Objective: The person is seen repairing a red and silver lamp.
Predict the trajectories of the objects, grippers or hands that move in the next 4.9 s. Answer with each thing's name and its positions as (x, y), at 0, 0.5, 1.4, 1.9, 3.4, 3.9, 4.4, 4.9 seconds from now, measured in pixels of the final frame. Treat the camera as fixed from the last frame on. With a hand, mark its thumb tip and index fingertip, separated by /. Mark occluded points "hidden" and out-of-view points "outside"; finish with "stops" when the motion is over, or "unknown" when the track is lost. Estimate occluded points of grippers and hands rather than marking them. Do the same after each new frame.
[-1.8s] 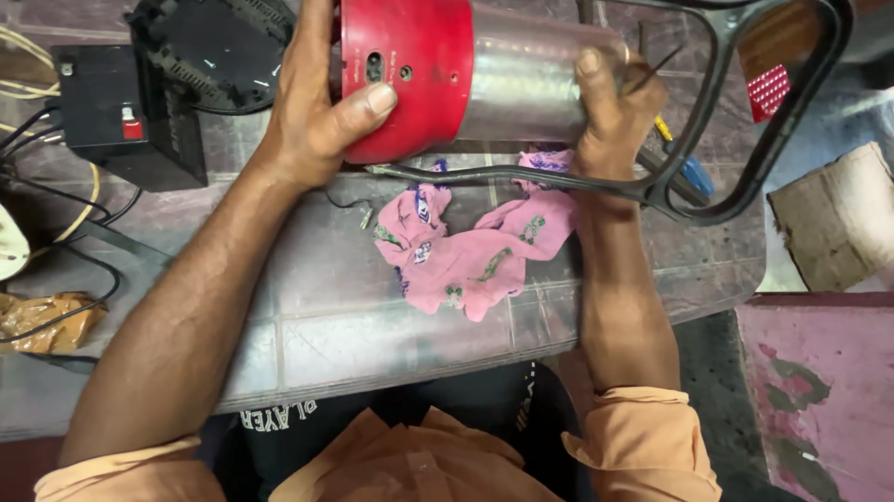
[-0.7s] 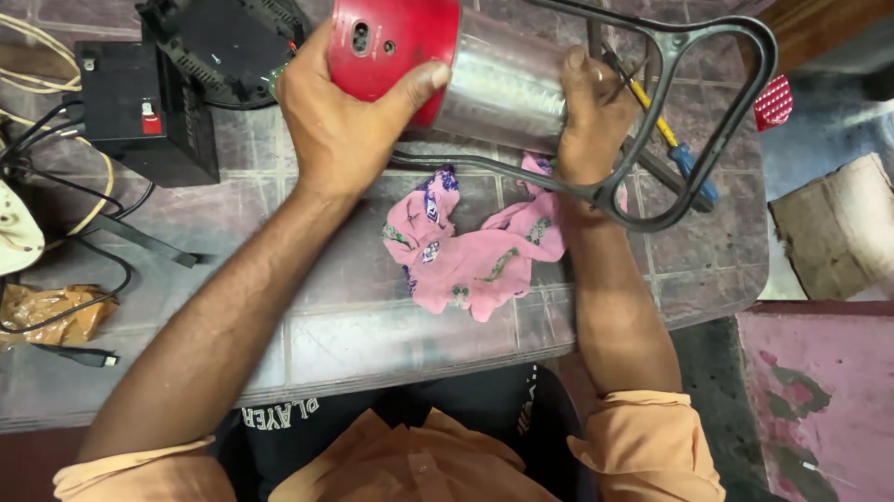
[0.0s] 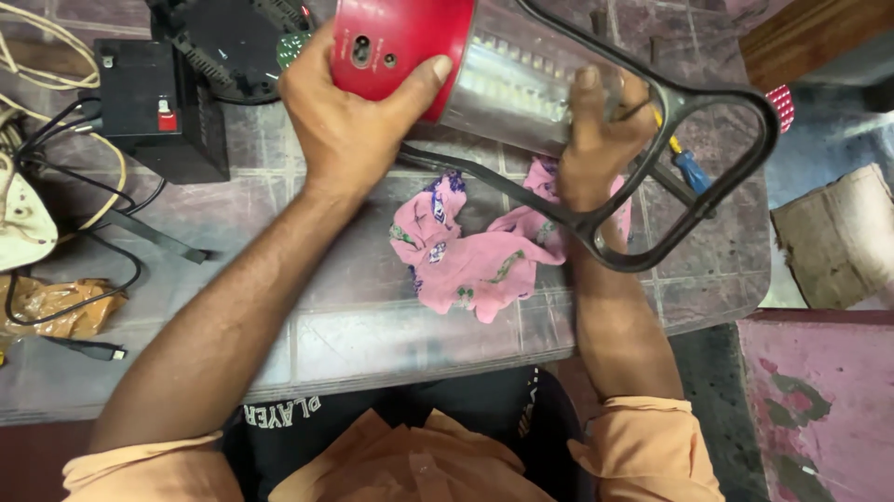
red and silver lamp with black handle: (467, 70) (462, 72) (508, 63) (491, 86) (477, 89) (486, 84) (496, 85) (566, 125)
small green-handled screwdriver: (629, 112) (621, 101) (663, 91) (634, 82) (639, 105) (653, 102) (648, 80) hidden
green circuit board: (291, 52) (280, 64) hidden hidden hidden hidden hidden (381, 137)
left hand: (438, 59)/(401, 34) (440, 64)/(395, 31) (483, 90)/outside (435, 143)/outside (403, 117)/outside (415, 128)/outside (434, 138)/outside (515, 244)/(547, 37)
right hand: (586, 67)/(585, 64) (594, 61)/(575, 89) (650, 54)/(626, 73) (604, 59)/(589, 70) (608, 63)/(594, 108) (638, 63)/(607, 58) (634, 54)/(615, 56) (665, 72)/(592, 34)

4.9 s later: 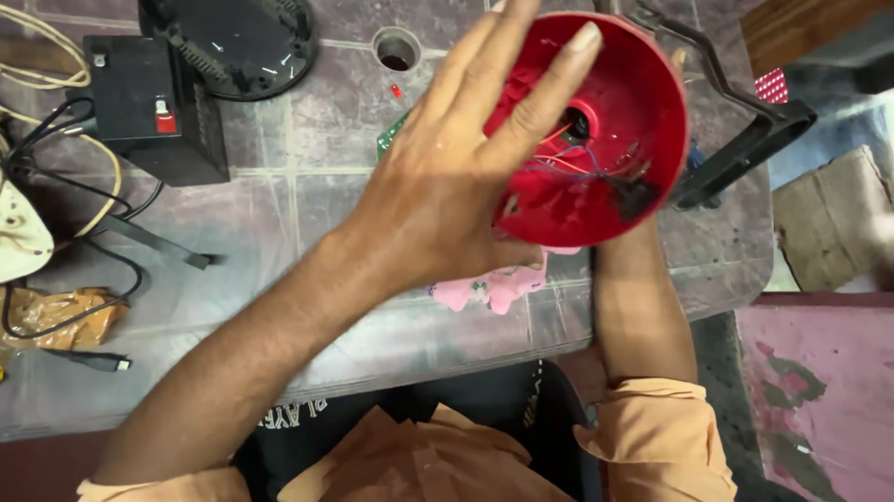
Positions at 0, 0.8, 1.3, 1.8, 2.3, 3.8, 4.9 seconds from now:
red and silver lamp with black handle: (587, 128) (600, 140) (618, 156) (652, 159) (628, 150) (682, 186) (676, 193)
green circuit board: (393, 138) hidden hidden (522, 282) (495, 255) (587, 349) (582, 355)
left hand: (533, 252)/(589, 49) (540, 265)/(564, 31) (569, 275)/(596, 85) (584, 349)/(589, 63) (558, 315)/(575, 27) (537, 425)/(636, 196) (559, 415)/(641, 201)
right hand: (685, 72)/(611, 29) (600, 159)/(559, 127) (595, 182)/(560, 153) (592, 189)/(560, 161) (594, 186)/(564, 157) (621, 159)/(587, 137) (633, 98)/(593, 83)

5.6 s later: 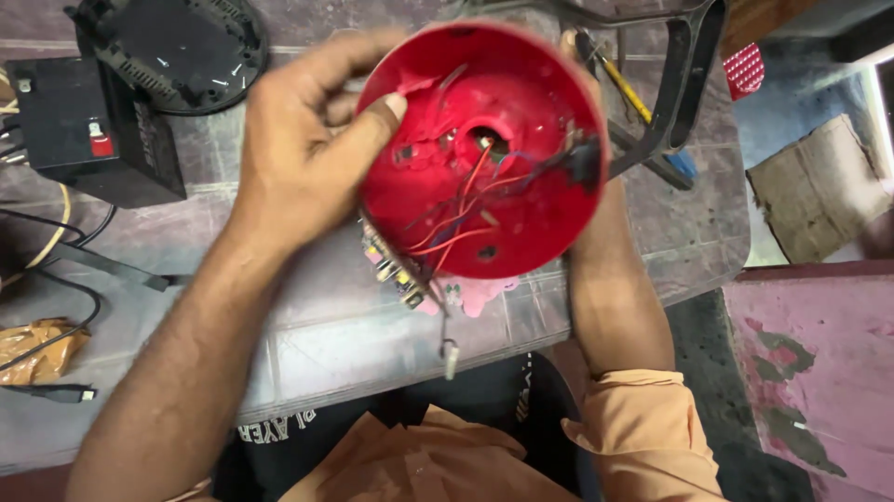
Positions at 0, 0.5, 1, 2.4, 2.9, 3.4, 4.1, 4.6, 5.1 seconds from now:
red and silver lamp with black handle: (489, 146) (524, 196) (515, 198) (410, 86) (395, 59) (399, 64) (392, 85) (408, 80) (383, 67)
small green-handled screwdriver: hidden hidden hidden (584, 86) (584, 85) (582, 82) (569, 92) (539, 121) (540, 124)
green circuit board: (400, 265) (408, 336) (412, 321) hidden hidden hidden hidden (208, 92) hidden
left hand: (390, 106)/(404, 43) (415, 181)/(469, 101) (413, 170)/(453, 93) (369, 104)/(344, 61) (364, 96)/(294, 29) (362, 79)/(304, 43) (357, 93)/(295, 35) (339, 61)/(343, 61) (288, 40)/(297, 40)
right hand: (582, 44)/(532, 53) (580, 43)/(527, 49) (608, 29)/(551, 22) (506, 106)/(531, 36) (472, 126)/(525, 37) (477, 134)/(522, 47) (498, 109)/(509, 63) (510, 65)/(528, 37) (524, 71)/(525, 39)

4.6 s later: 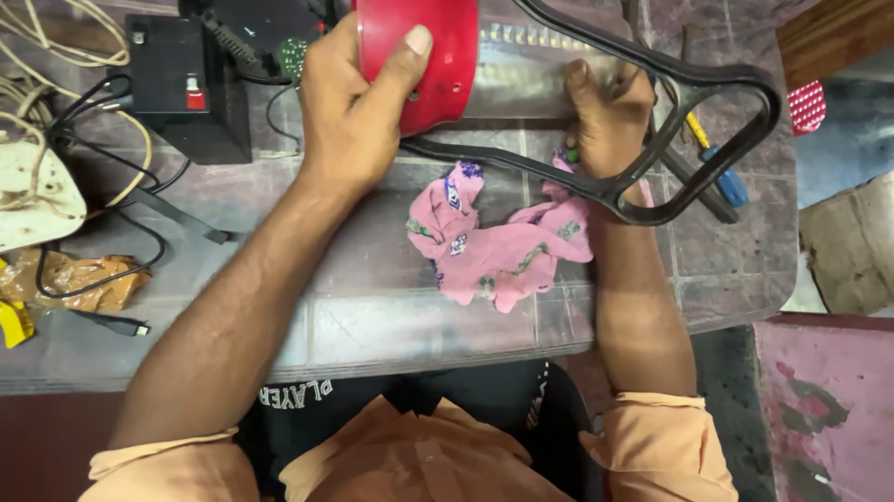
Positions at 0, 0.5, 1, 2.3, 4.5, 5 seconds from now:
red and silver lamp with black handle: (475, 67) (457, 48) (456, 44) (478, 89) (368, 63) (399, 56)
pink patterned cloth: (496, 251) (496, 251) (496, 251) (496, 251) (663, 169) (551, 227)
small green-handled screwdriver: (594, 123) (595, 126) (591, 131) (647, 89) hidden hidden
left hand: (419, 37)/(420, 39) (376, 12)/(382, 16) (385, 14)/(387, 11) (444, 88)/(422, 63) (344, 26)/(288, 21) unknown
right hand: (574, 63)/(594, 41) (587, 70)/(591, 42) (570, 86)/(571, 38) (622, 61)/(614, 105) (726, 99)/(725, 93) (494, 160)/(502, 117)

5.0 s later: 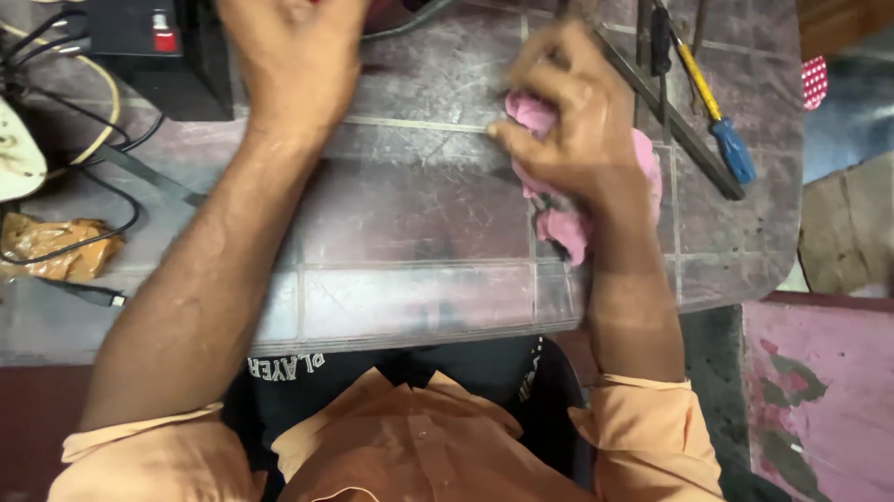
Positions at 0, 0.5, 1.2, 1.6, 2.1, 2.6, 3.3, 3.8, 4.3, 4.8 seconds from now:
red and silver lamp with black handle: outside outside (470, 2) (466, 14) (457, 17) (461, 14) (461, 16) stops
small green-handled screwdriver: hidden hidden (630, 85) (566, 85) (551, 108) (550, 96) (550, 83) (539, 90) (536, 88) (545, 78)
green circuit board: hidden (252, 22) (285, 46) (309, 85) stops
tiny metal screw: hidden hidden (540, 51) (504, 51) (498, 63) (502, 56) hidden hidden hidden hidden
right hand: (499, 126)/(511, 77) (435, 172)/(426, 149) (551, 70)/(555, 55) (520, 54)/(518, 49) (506, 70)/(510, 67) (511, 62)/(511, 55) (506, 66)/(505, 81) (506, 54)/(503, 91) (509, 55)/(509, 97) (513, 48)/(504, 81)

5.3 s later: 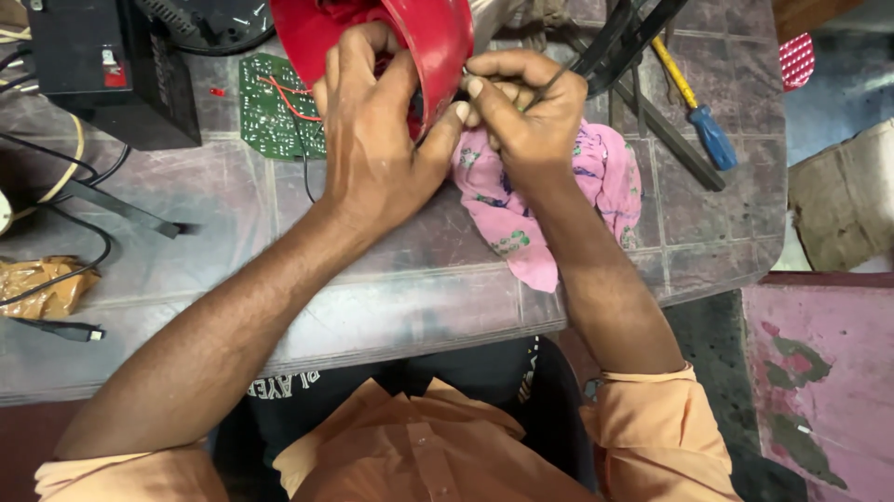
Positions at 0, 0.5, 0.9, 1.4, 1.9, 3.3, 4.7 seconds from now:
red and silver lamp with black handle: (429, 35) (428, 35) (428, 33) (428, 34) (428, 27) (429, 23) (480, 63)
small green-handled screwdriver: (539, 95) (529, 95) (529, 94) (524, 95) (518, 100) (525, 99) (621, 104)
green circuit board: (281, 107) (281, 107) (281, 107) (281, 107) (281, 107) (281, 107) (336, 196)
left hand: (459, 115)/(431, 60) (457, 117)/(432, 64) (463, 115)/(435, 58) (464, 110)/(431, 57) (461, 111)/(435, 58) (459, 100)/(435, 51) (486, 128)/(487, 107)
right hand: (478, 76)/(475, 71) (473, 74)/(474, 69) (469, 73)/(471, 72) (474, 70)/(469, 74) (469, 71)/(466, 75) (474, 81)/(473, 71) (582, 67)/(578, 38)

